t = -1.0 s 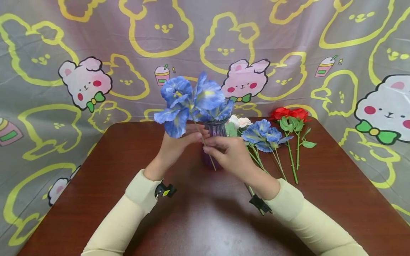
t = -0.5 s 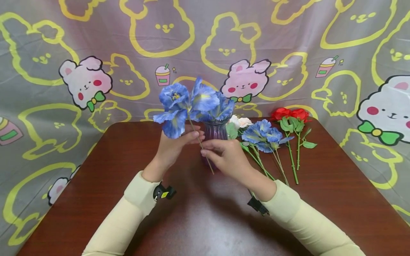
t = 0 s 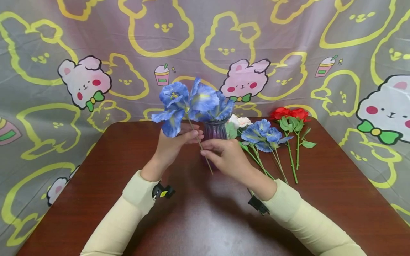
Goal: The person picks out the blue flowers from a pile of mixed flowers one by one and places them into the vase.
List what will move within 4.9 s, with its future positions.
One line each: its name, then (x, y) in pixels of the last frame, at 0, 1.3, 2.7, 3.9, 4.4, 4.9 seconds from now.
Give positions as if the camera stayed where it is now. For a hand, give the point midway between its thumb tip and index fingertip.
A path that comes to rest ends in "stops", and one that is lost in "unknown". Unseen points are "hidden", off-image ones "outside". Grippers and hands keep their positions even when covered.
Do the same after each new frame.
blue artificial iris: (186, 108) (144, 89) (135, 64) (143, 56) (157, 64) (169, 76)
left hand: (197, 128) (169, 103) (167, 81) (173, 74) (181, 82) (192, 92)
right hand: (201, 150) (225, 128) (218, 132) stops

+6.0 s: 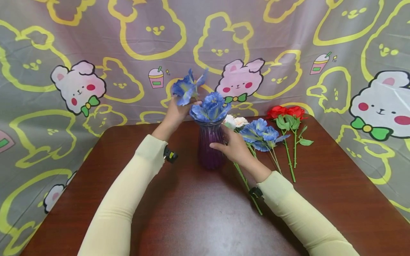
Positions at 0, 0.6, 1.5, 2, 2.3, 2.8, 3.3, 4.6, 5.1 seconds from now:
blue artificial iris: (190, 88) (195, 89) (196, 94) stops
left hand: (200, 101) (200, 100) (194, 109) (191, 110) (192, 119) (202, 129) (206, 130) stops

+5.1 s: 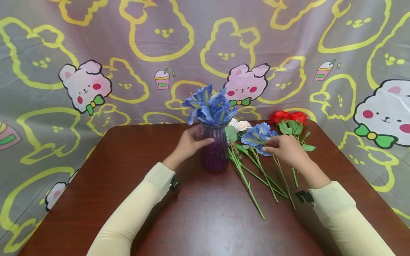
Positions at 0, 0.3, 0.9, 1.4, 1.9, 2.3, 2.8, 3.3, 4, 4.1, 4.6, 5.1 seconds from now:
blue artificial iris: (258, 136) (258, 136) (258, 136) (258, 135) (258, 134) (257, 132) (261, 127) (264, 121) (270, 108) (270, 104) (264, 92) (256, 80)
right hand: (264, 149) (275, 158) (279, 168) (284, 167) (287, 164) (283, 164) (281, 161) (278, 157) (272, 147) (271, 144) (264, 138) (254, 132)

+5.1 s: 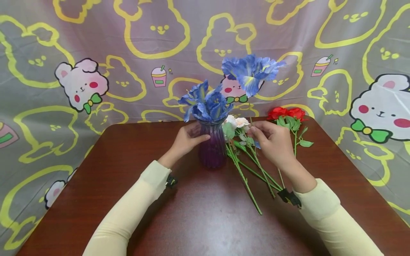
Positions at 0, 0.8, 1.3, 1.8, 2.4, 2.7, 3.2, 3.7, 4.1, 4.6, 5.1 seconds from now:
blue artificial iris: (250, 77) (216, 79) (191, 98) (181, 106) (168, 100) (154, 91) (132, 79) (119, 70) (116, 64) (126, 69) (149, 78)
left hand: (205, 129) (196, 131) (198, 128) (192, 123) (181, 115) (169, 106) (152, 94) (143, 86) (142, 81) (152, 83) (171, 90)
right hand: (250, 129) (225, 131) (209, 141) (203, 148) (211, 142) (221, 135) (216, 130) stops

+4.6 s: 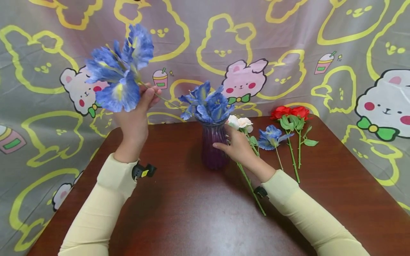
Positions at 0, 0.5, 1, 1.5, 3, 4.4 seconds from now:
blue artificial iris: (125, 73) (148, 81) (166, 87) (175, 88) (185, 94) (185, 98)
left hand: (151, 86) (170, 92) (183, 97) (185, 99) (195, 106) (187, 118)

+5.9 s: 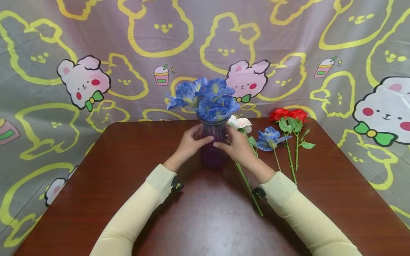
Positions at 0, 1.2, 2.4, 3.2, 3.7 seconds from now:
right hand: (217, 133) (257, 132) (279, 169) (280, 171) (281, 168)

